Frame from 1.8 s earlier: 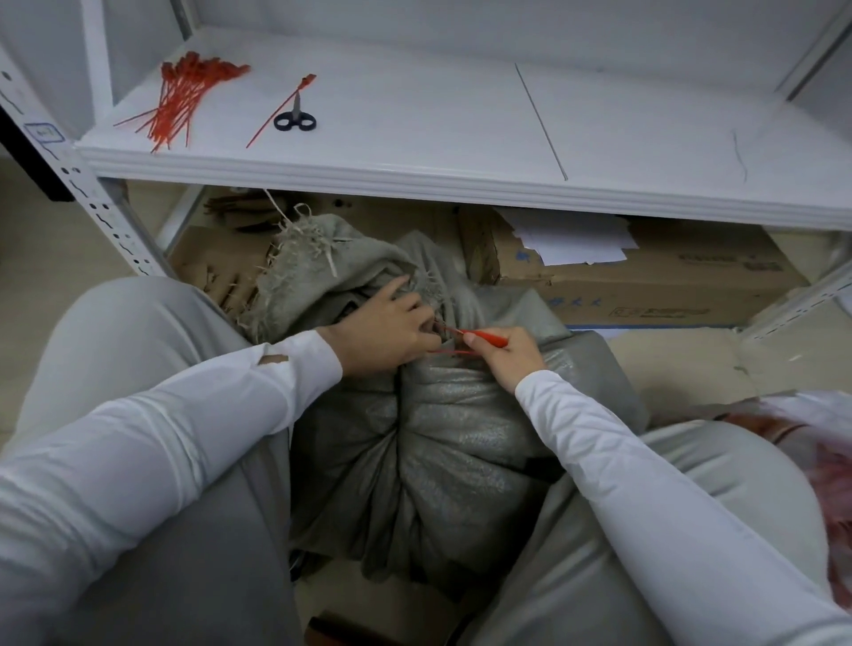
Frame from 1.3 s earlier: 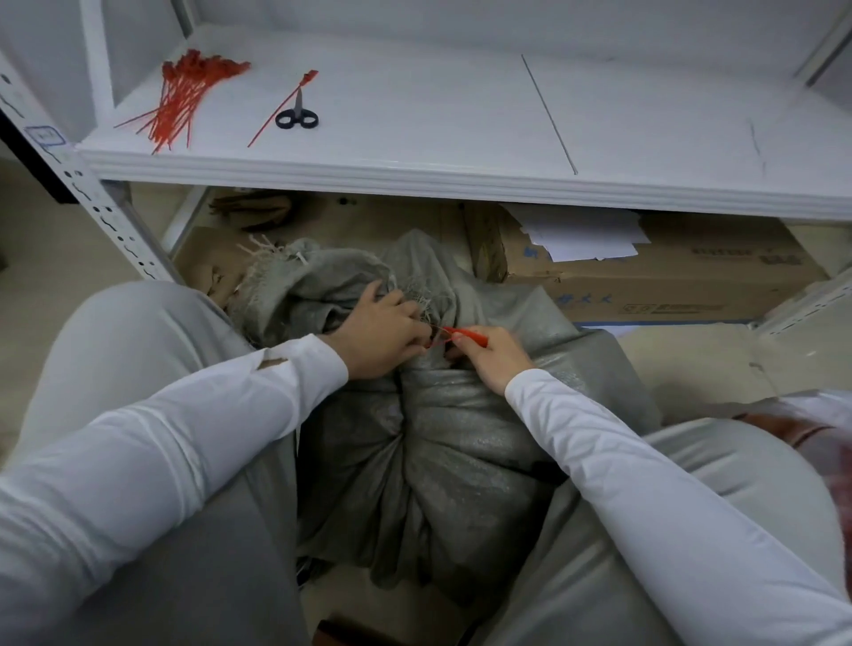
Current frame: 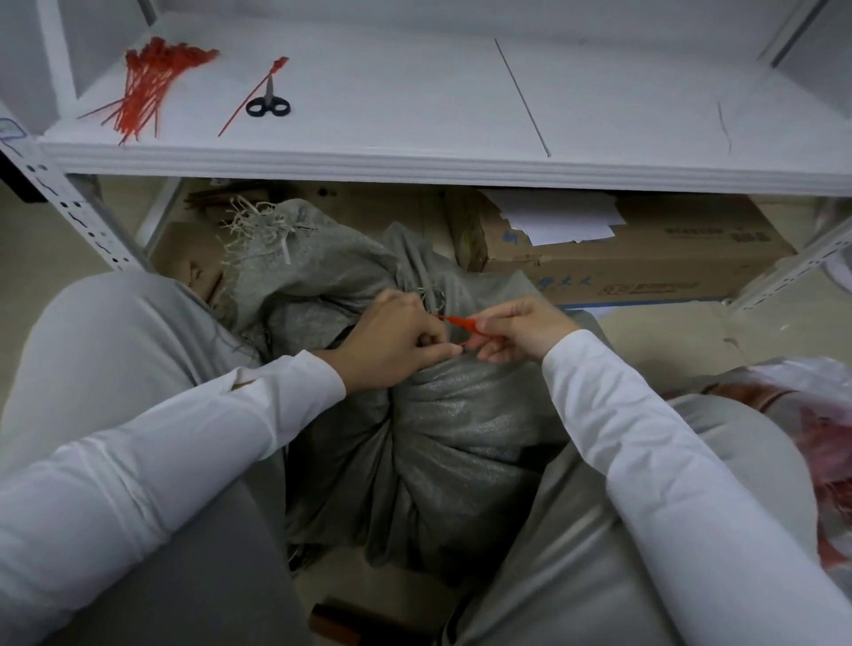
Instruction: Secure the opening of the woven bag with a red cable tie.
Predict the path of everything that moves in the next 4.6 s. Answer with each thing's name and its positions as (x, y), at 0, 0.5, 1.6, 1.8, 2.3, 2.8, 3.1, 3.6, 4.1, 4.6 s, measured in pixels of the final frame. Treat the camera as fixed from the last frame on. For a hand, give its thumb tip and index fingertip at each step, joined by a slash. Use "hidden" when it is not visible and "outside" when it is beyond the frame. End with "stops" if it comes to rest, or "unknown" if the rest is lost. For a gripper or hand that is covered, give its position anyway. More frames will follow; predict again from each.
left hand: (461, 343)/(436, 354) (455, 340)/(416, 351) (452, 345)/(430, 349) (432, 332)/(414, 340) (452, 346)/(434, 355) (453, 337)/(426, 355) (452, 335)/(426, 354) (451, 331)/(423, 353) (449, 322)/(425, 349) (448, 316)/(425, 344)
right hand: (479, 324)/(464, 325) (474, 339)/(465, 341) (477, 343)/(472, 338) (478, 348)/(473, 341) (478, 344)/(471, 340) (467, 340)/(463, 331) (463, 343)/(458, 332) (467, 338)/(455, 323) (470, 313)/(455, 309) (472, 312)/(452, 309)

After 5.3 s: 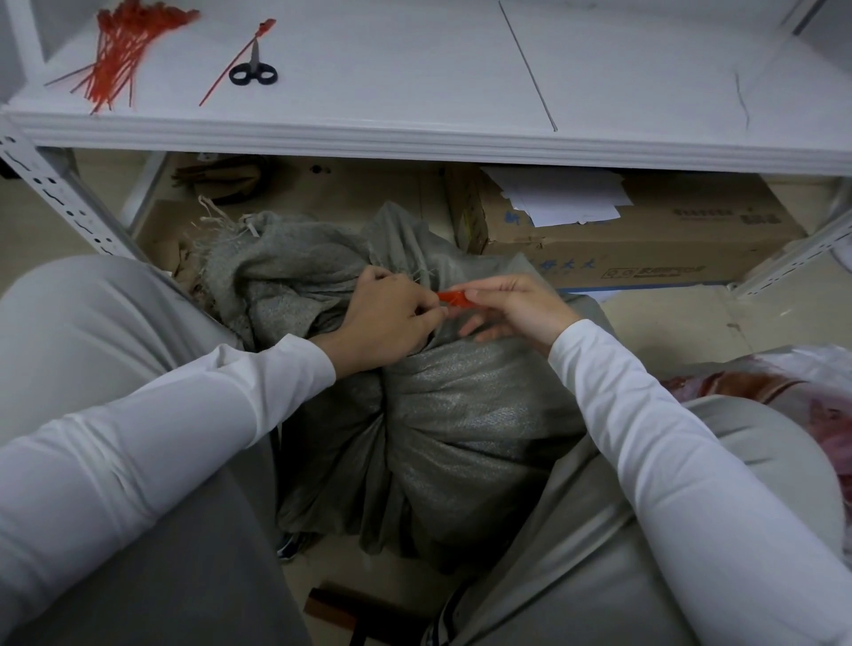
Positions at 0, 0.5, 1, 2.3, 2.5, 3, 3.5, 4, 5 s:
red cable tie: (447, 297) (447, 291) (448, 294) (451, 316) (456, 308) (453, 312) (455, 313) (454, 324) (452, 339)
left hand: (444, 298)/(418, 332) (441, 297)/(419, 331) (446, 296)/(421, 332) (448, 313)/(432, 332) (451, 316)/(438, 323) (438, 326)/(434, 328) (457, 319)/(440, 319) (461, 332)/(447, 326) (422, 330)/(424, 338)
right hand: (466, 295)/(443, 294) (467, 285)/(445, 290) (463, 289)/(441, 292) (448, 307)/(446, 310) (458, 299)/(458, 302) (453, 304)/(453, 303) (454, 303)/(452, 305) (457, 310)/(455, 313) (452, 324)/(451, 329)

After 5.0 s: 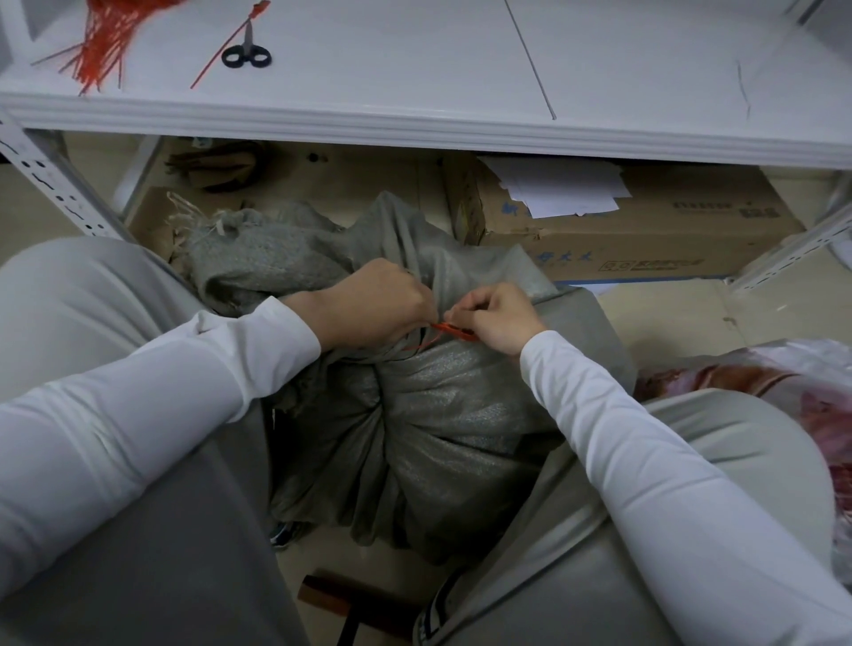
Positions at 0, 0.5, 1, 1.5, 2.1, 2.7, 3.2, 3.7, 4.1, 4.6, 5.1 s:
left hand: (416, 319)/(418, 327) (423, 321)/(419, 329) (438, 309)/(433, 308) (434, 316)/(430, 322) (436, 315)/(436, 317) (449, 319)/(451, 316) (436, 317)/(429, 319) (436, 314)/(432, 318) (426, 318)/(430, 318) (427, 314)/(435, 314) (412, 327)/(426, 325)
right hand: (447, 313)/(445, 319) (444, 314)/(445, 320) (447, 306)/(453, 313) (447, 310)/(451, 316) (451, 313)/(454, 317) (455, 309)/(454, 312) (452, 306)/(452, 309) (456, 301)/(456, 303) (455, 299)/(453, 307) (447, 304)/(450, 313) (445, 316)/(448, 326)

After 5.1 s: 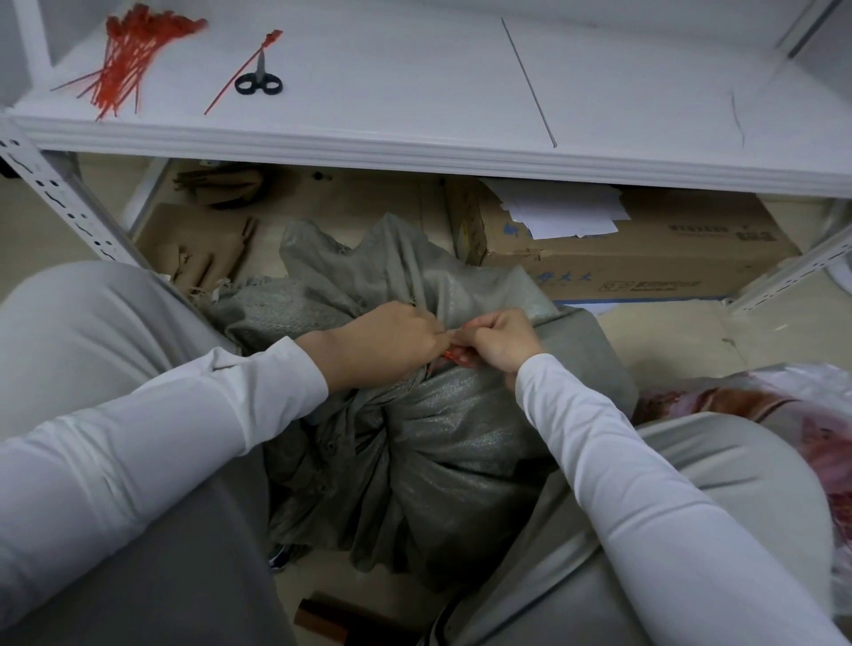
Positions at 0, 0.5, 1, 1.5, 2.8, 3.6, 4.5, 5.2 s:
red cable tie: (454, 354) (462, 373) (450, 360) (436, 356) (433, 337) (404, 320) (407, 293) (417, 298)
left hand: (415, 349)/(430, 347) (459, 368)/(446, 353) (455, 352)/(429, 350) (447, 355)/(427, 348) (437, 339)/(427, 330) (380, 342)/(377, 294) (364, 295)/(381, 272) (358, 292)/(376, 278)
right hand: (448, 338)/(451, 348) (449, 364)/(454, 369) (449, 340)/(469, 347) (455, 331)/(471, 340) (453, 310)/(455, 324) (397, 334)/(403, 335) (381, 327)/(385, 277) (379, 310)/(372, 293)

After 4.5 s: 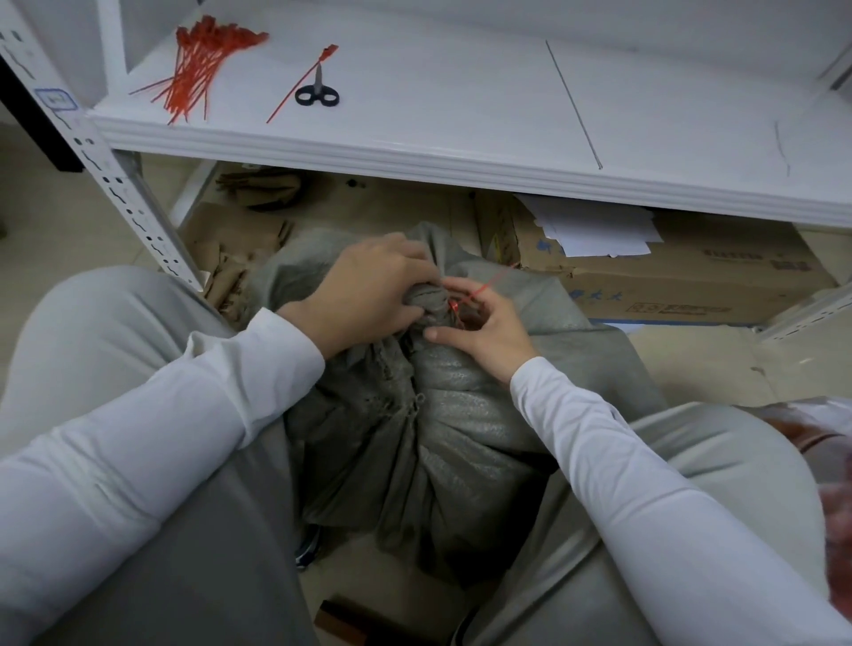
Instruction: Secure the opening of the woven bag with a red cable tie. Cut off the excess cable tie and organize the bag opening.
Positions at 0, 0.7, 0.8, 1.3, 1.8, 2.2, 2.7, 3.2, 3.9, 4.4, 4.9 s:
red cable tie: (455, 305) (464, 311) (463, 311) (457, 311) (458, 314) (450, 317) (445, 318) (433, 319) (423, 324) stops
black-handled scissors: (318, 88) (318, 88) (318, 88) (318, 88) (318, 88) (318, 88) (318, 88) (318, 88) (318, 88) (315, 82) (334, 99)
left hand: (418, 305)/(434, 283) (413, 301)/(431, 289) (414, 295)/(424, 289) (412, 277)/(425, 264) (462, 325)/(446, 307) (450, 319)/(441, 319) (440, 320)/(436, 318) (441, 297)/(436, 307) (337, 107)/(335, 110) (268, 67)/(268, 69) (276, 71)/(279, 73)
right hand: (430, 336)/(436, 288) (428, 320)/(421, 302) (430, 321)/(423, 305) (425, 315)/(425, 293) (471, 303)/(460, 306) (474, 283)/(461, 290) (476, 284)/(463, 292) (484, 286)/(487, 274) (332, 172)/(337, 151) (298, 107)/(306, 102) (320, 109)/(329, 113)

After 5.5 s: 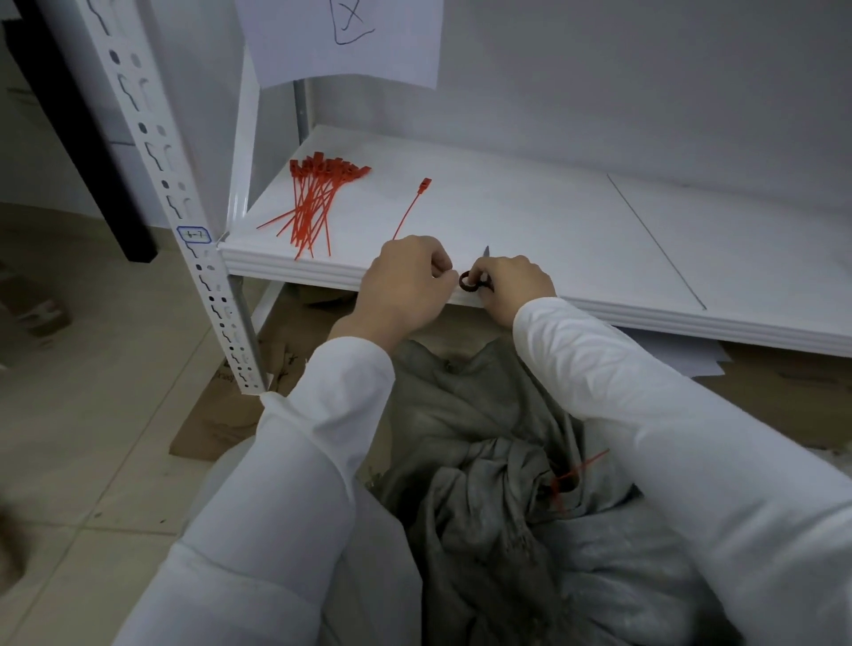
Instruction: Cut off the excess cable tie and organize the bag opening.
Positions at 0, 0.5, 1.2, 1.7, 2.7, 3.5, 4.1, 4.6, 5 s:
red cable tie: (559, 480) (559, 480) (559, 480) (559, 480) (574, 481) (582, 477) (572, 473) (584, 476) (591, 476)
black-handled scissors: (482, 270) (560, 337) (667, 406) (686, 410) (606, 494) (579, 501) (604, 517) (580, 506) (582, 503)
left hand: (450, 265)/(449, 264) (587, 338)/(570, 368) (679, 441)/(667, 474) (666, 443)/(650, 410) (611, 440)/(606, 450) (616, 423)/(608, 429) (608, 434)/(605, 442) (630, 434)/(624, 439) (635, 432)/(632, 437)
right hand: (490, 284)/(471, 277) (596, 372)/(571, 357) (667, 446)/(689, 448) (689, 458)/(708, 451) (622, 540)/(637, 497) (570, 535)/(626, 539) (594, 551)/(639, 569) (570, 524)/(596, 554) (568, 522)/(591, 552)

